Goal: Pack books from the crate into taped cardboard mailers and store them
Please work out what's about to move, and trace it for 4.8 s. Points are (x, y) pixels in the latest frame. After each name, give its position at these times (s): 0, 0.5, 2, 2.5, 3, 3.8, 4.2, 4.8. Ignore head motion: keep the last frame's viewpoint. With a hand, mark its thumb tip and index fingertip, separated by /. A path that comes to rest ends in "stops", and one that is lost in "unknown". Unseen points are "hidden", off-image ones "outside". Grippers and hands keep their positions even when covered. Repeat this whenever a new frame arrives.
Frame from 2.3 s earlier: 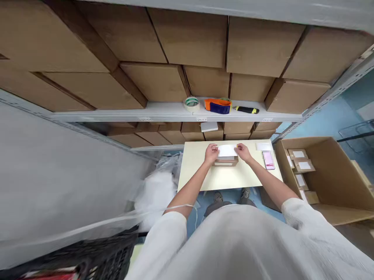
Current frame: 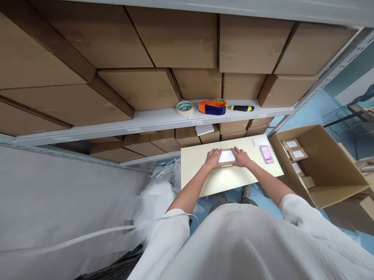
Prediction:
small taped cardboard mailer box: (227, 157) (246, 158) (306, 171) (307, 168) (306, 166) (310, 179) stops
white shipping label: (227, 156) (248, 157) (310, 170) (309, 166) (308, 165) (311, 179) stops
left hand: (221, 167)/(222, 150) (238, 165)/(245, 149) (299, 167)/(303, 165) (301, 167)/(303, 165) (296, 167)/(298, 165) (309, 173)/(306, 177) unknown
right hand: (232, 164)/(230, 149) (251, 168)/(253, 150) (307, 175)/(315, 176) (309, 173)/(316, 172) (305, 170)/(312, 171) (304, 178)/(306, 183) (300, 178)/(302, 179) (311, 174)/(311, 174)

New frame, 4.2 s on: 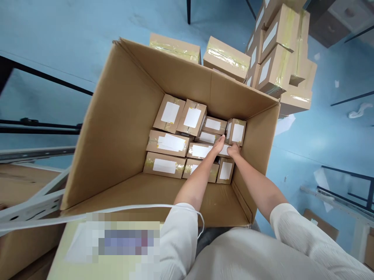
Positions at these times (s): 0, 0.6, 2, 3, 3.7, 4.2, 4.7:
right hand: (227, 148)/(230, 143) (228, 159)/(229, 152) outside outside outside outside outside

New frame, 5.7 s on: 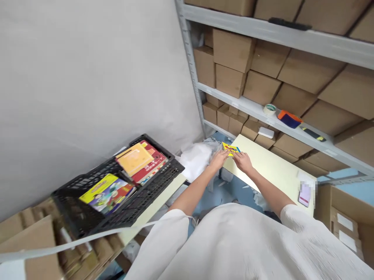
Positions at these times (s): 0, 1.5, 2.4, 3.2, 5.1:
yellow book with blue spine: (231, 149) (251, 156) (252, 159) (253, 158) (247, 149)
left hand: (226, 156)/(231, 152) (244, 161)/(249, 160) (242, 164)/(248, 161) (252, 161)/(252, 157) (249, 154)/(248, 147)
right hand: (233, 158)/(231, 153) (252, 165)/(254, 160) (255, 162)/(258, 161) unknown

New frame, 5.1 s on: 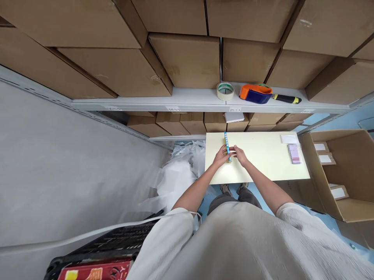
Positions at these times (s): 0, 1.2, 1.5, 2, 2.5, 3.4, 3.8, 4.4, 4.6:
yellow book with blue spine: (227, 146) (219, 150) (216, 144) stops
black and yellow utility knife: (286, 99) (286, 99) (286, 99) (286, 99) (286, 99) (295, 109) (284, 151) (286, 154) (288, 160)
left hand: (233, 153)/(227, 144) (218, 169)/(219, 157) (218, 164)/(217, 152) (221, 158)/(221, 150) (239, 148)/(241, 142) (250, 155)/(251, 151) (256, 162)/(258, 158) (252, 166)/(253, 163) (253, 163)/(254, 159)
right hand: (234, 145)/(229, 149) (227, 166)/(226, 156) (226, 161)/(224, 149) (235, 154)/(235, 145) (270, 122)/(267, 114) (292, 116)/(293, 111) (283, 156)/(283, 154) (284, 154)/(283, 153) (286, 134)/(283, 131)

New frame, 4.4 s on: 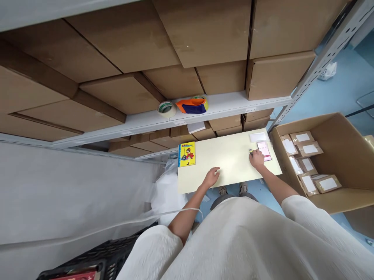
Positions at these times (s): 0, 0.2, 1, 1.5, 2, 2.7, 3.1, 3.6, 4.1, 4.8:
orange and blue tape dispenser: (192, 106) (192, 106) (194, 111) (233, 150) (242, 158) stops
left hand: (218, 173)/(220, 169) (217, 170)/(219, 165) (204, 172)/(207, 168) (215, 177)/(219, 173) (216, 180)/(219, 178) (215, 175)/(217, 170) (191, 186)/(192, 179) (166, 206)/(165, 199) (163, 199)/(161, 194) (172, 195)/(167, 195)
right hand: (251, 155)/(252, 153) (240, 136)/(239, 133) (202, 119)/(201, 115) (233, 158)/(234, 155) (242, 166)/(242, 163) (233, 158)/(233, 155) (202, 168)/(202, 166) (167, 189)/(168, 188) (160, 187)/(160, 188) (172, 186)/(171, 187)

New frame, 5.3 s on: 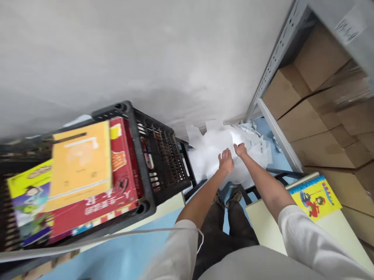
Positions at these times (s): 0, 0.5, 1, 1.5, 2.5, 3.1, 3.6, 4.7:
yellow book with blue spine: (313, 199) (313, 199) (313, 199) (313, 199) (313, 199) (311, 197) (308, 195) (333, 268)
translucent white foam sheet: (221, 148) (237, 166) (276, 223) (300, 265) (292, 249) (292, 239) stops
left hand: (232, 160)/(231, 149) (250, 191)/(259, 183) (275, 238)/(285, 229) (275, 260)/(284, 244) (279, 230)/(291, 218) (271, 216)/(294, 206) (271, 218)/(295, 207) (281, 235)/(298, 227)
right hand: (234, 143)/(236, 143) (259, 162)/(265, 154) (307, 253)/(315, 238) outside (308, 258)/(310, 244) (311, 217)/(312, 212) (308, 207)/(308, 209) outside

